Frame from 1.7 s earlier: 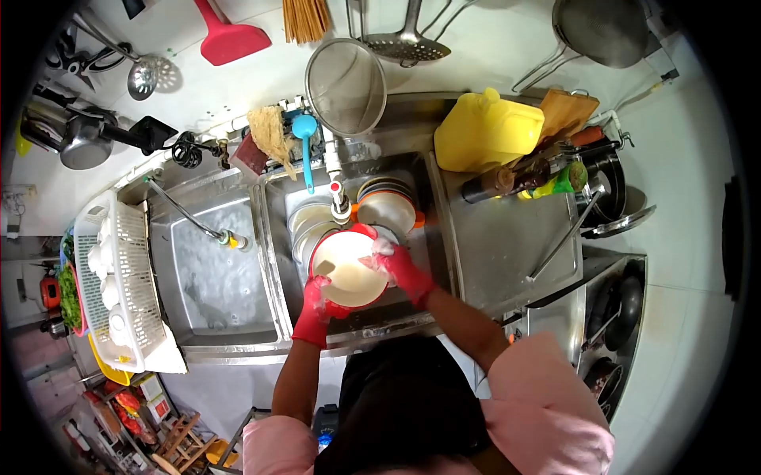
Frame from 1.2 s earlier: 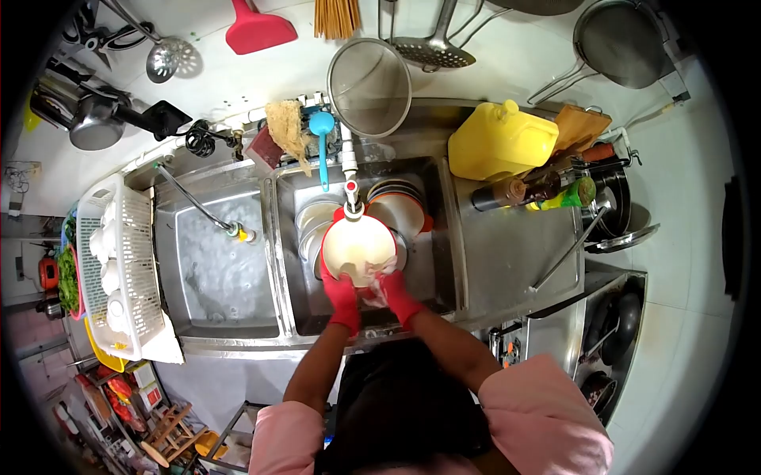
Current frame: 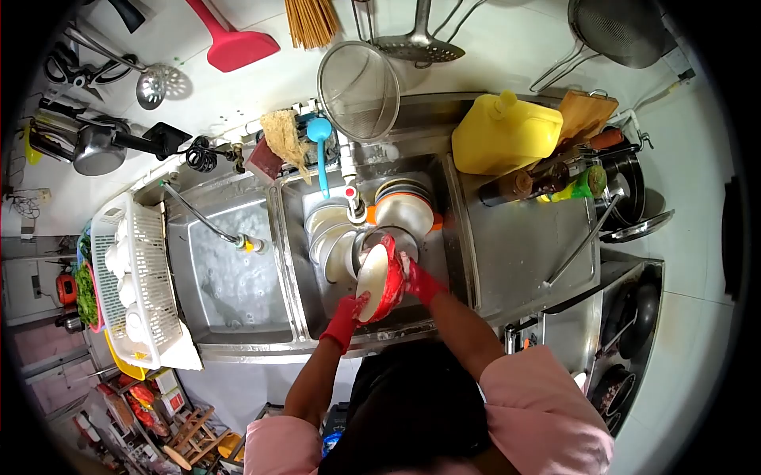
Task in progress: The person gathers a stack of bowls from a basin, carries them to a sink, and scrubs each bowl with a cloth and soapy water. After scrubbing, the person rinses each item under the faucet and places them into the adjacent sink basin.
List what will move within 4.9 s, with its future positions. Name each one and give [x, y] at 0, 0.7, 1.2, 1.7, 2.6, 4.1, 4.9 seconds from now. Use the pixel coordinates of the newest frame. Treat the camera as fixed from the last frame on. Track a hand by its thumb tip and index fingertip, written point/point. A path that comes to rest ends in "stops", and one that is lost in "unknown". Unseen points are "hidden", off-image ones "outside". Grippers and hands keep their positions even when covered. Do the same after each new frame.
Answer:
red two-handled bowl with cream interior: [378, 281] [356, 265] [366, 276] [359, 275] [255, 306] [238, 255] [238, 255]
soapy pink dishcloth: [403, 266] [384, 262] [386, 250] [387, 252] [381, 265] [429, 264] [445, 255]
shallow white dish with dark rim: [391, 243] [391, 243] [391, 243] [391, 243] [391, 243] [387, 252] [399, 276]
left hand: [368, 291]/[368, 300] [351, 285]/[351, 281] [372, 297]/[378, 301] [371, 293]/[376, 296] [258, 334]/[250, 328] [394, 261]/[393, 250] [379, 217]/[379, 212]
right hand: [389, 251]/[375, 252] [379, 257]/[371, 262] [381, 254]/[375, 249] [382, 249]/[376, 247] [377, 258]/[377, 260] [435, 246]/[427, 252] [449, 248]/[440, 245]

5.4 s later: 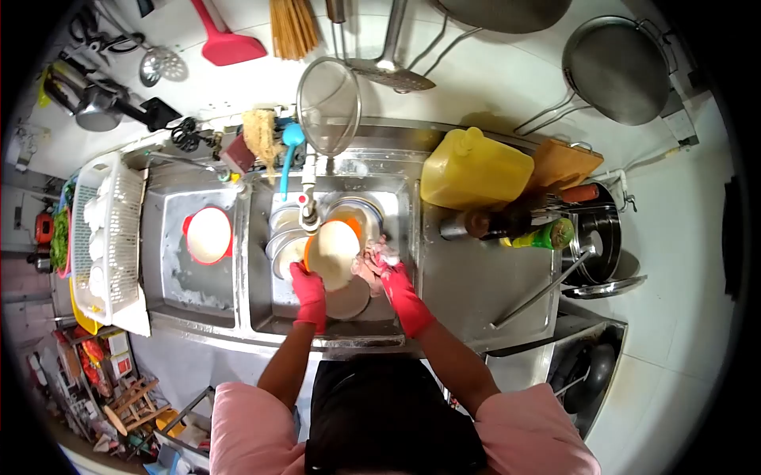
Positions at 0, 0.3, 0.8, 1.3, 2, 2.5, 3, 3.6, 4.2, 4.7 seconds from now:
orange two-handled bowl with cream interior: [333, 253] [339, 282] [322, 291] [316, 289] [306, 276] [319, 299] [310, 302] [302, 268] [308, 293] [311, 292]
soapy pink dishcloth: [373, 265] [336, 266] [332, 262] [334, 256] [299, 290] [325, 249] [333, 254] [322, 298] [337, 262] [343, 277]
left hand: [313, 271]/[305, 260] [325, 302]/[321, 290] [300, 291]/[298, 281] [288, 284]/[290, 274] [285, 278]/[280, 265] [295, 298]/[296, 282] [280, 306]/[288, 284] [294, 301]/[277, 287] [282, 273]/[276, 275] [286, 284]/[286, 288]
right hand: [374, 258]/[371, 246] [339, 251]/[331, 254] [323, 269]/[328, 267] [319, 271]/[323, 266] [300, 289]/[303, 281] [325, 250]/[332, 237] [322, 261]/[325, 249] [313, 290]/[314, 287] [325, 271]/[329, 257] [340, 280]/[344, 269]

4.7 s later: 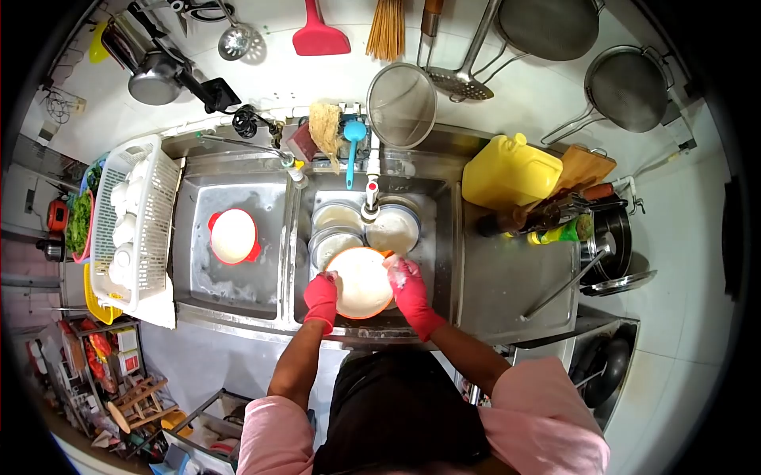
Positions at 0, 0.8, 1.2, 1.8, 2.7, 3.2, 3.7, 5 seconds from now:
orange two-handled bowl with cream interior: [359, 283] [382, 269] [341, 267] [330, 286] [301, 268] [295, 251] [266, 251] [252, 218]
white bowl with yellow rim: hidden hidden hidden hidden hidden [340, 285] [340, 285] [371, 249]
soapy pink dishcloth: [395, 266] [383, 279] [377, 284] [338, 244] [327, 264] [327, 263] [374, 269] [424, 270]
left hand: [334, 275]/[332, 279] [367, 270]/[359, 275] [340, 277]/[342, 285] [333, 293]/[350, 300] [311, 270]/[325, 278] [296, 267]/[305, 265] [267, 272]/[272, 266] [382, 267]/[353, 248]
right hand: [393, 268]/[395, 259] [394, 264]/[379, 253] [373, 279]/[363, 281] [333, 242]/[327, 244] [330, 269]/[326, 259] [326, 259]/[320, 257] [371, 266]/[365, 262] [424, 260]/[416, 257]

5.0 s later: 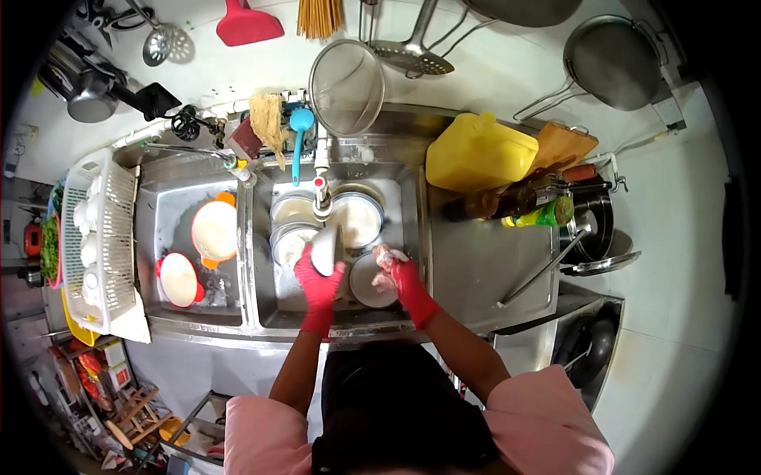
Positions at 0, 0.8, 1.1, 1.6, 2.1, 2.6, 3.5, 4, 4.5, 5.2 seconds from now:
white bowl with yellow rim: [326, 249] [313, 278] [318, 276] [310, 296] [303, 314] [296, 277] [272, 266] [288, 272] [279, 266] [300, 279]
soapy pink dishcloth: [386, 266] [340, 288] [317, 281] [295, 254] [284, 265] [337, 264] [313, 245] [318, 247] [321, 249] [301, 255]
left hand: [341, 265]/[309, 247] [297, 266]/[291, 250] [301, 265]/[299, 250] [288, 281]/[288, 262] [288, 294]/[290, 272] [271, 280]/[260, 264] [270, 268]/[261, 263] [290, 270]/[288, 261] [273, 276]/[262, 268] [276, 288]/[263, 267]
right hand: [386, 255]/[378, 251] [330, 281]/[333, 278] [314, 273]/[312, 276] [306, 253]/[305, 240] [290, 282]/[285, 272] [329, 266]/[332, 268] [298, 260]/[299, 244] [308, 250]/[287, 249] [315, 251]/[307, 242] [295, 257]/[302, 254]

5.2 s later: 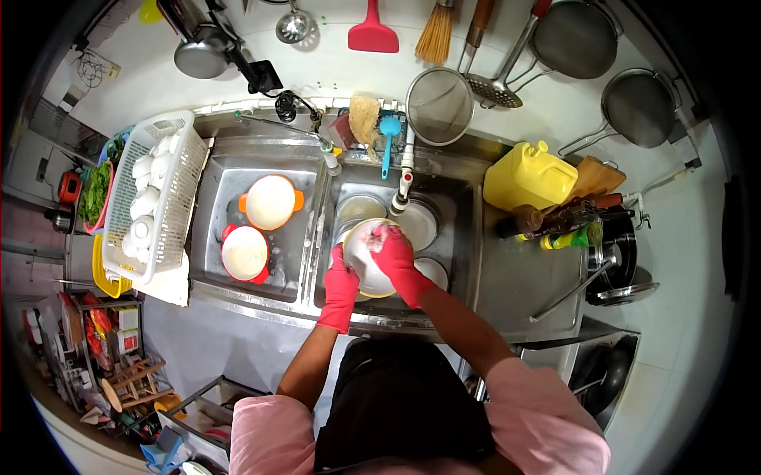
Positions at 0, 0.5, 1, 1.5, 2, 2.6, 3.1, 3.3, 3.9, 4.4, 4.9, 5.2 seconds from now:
white bowl with yellow rim: [375, 258] [366, 250] [338, 241] [339, 245] [288, 232] [291, 232] [276, 232] stops
white bowl with blue rim: hidden hidden [352, 278] [352, 278] [352, 278] [352, 278] [370, 274] [374, 271] [382, 253] [390, 267] [390, 267] [380, 264]
soapy pink dishcloth: [378, 239] [365, 263] [380, 236] [373, 242] [378, 252] [420, 273] [446, 273] [442, 274] [366, 243] [385, 247] [373, 251] [397, 242]
left hand: [346, 266]/[338, 244] [339, 259]/[333, 236] [318, 260]/[303, 244] [328, 258]/[322, 251] [283, 252]/[274, 247] [291, 246]/[287, 227] [352, 275]/[346, 275] [357, 274]/[356, 271] [362, 271]/[365, 262] [359, 259]/[363, 251] [364, 254]/[366, 245] [357, 252]/[358, 243]
right hand: [373, 239]/[379, 238] [357, 268]/[364, 263] [378, 238]/[374, 231] [364, 233]/[355, 228] [383, 243]/[376, 241] [425, 263]/[419, 264] [448, 263]/[444, 264] [443, 266]/[439, 268] [367, 249]/[368, 241] [374, 251]/[383, 245] [371, 262]/[371, 258] [391, 251]/[392, 248]

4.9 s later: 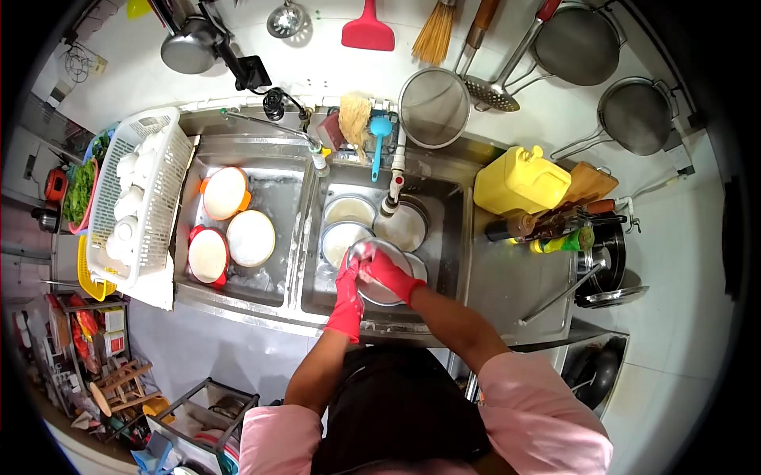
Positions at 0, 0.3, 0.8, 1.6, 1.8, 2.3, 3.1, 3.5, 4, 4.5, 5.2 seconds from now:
white bowl with blue rim: [379, 272] [370, 269] [372, 283] [361, 261] [357, 253] [354, 248] [353, 254] [352, 265] [346, 263] [264, 232] [269, 247]
soapy pink dishcloth: [361, 254] [386, 246] [386, 240] [403, 260] [391, 275] [379, 260] [378, 263] [390, 244] [381, 240] [387, 255] [426, 268]
left hand: [353, 259]/[354, 249] [345, 257]/[347, 247] [346, 273]/[353, 245] [337, 256]/[329, 248] [348, 269]/[336, 268] [351, 246]/[348, 237] [338, 261]/[340, 255] [344, 268]/[343, 263] [330, 261]/[331, 257] [254, 242]/[257, 236] [371, 264]/[364, 257]
right hand: [360, 266]/[360, 262] [381, 255]/[381, 253] [378, 261]/[373, 247] [385, 267]/[387, 269] [386, 257]/[386, 258] [367, 273]/[370, 250] [364, 261]/[374, 247] [384, 237]/[385, 235] [372, 238]/[373, 242] [381, 243]/[380, 255] [425, 256]/[421, 265]

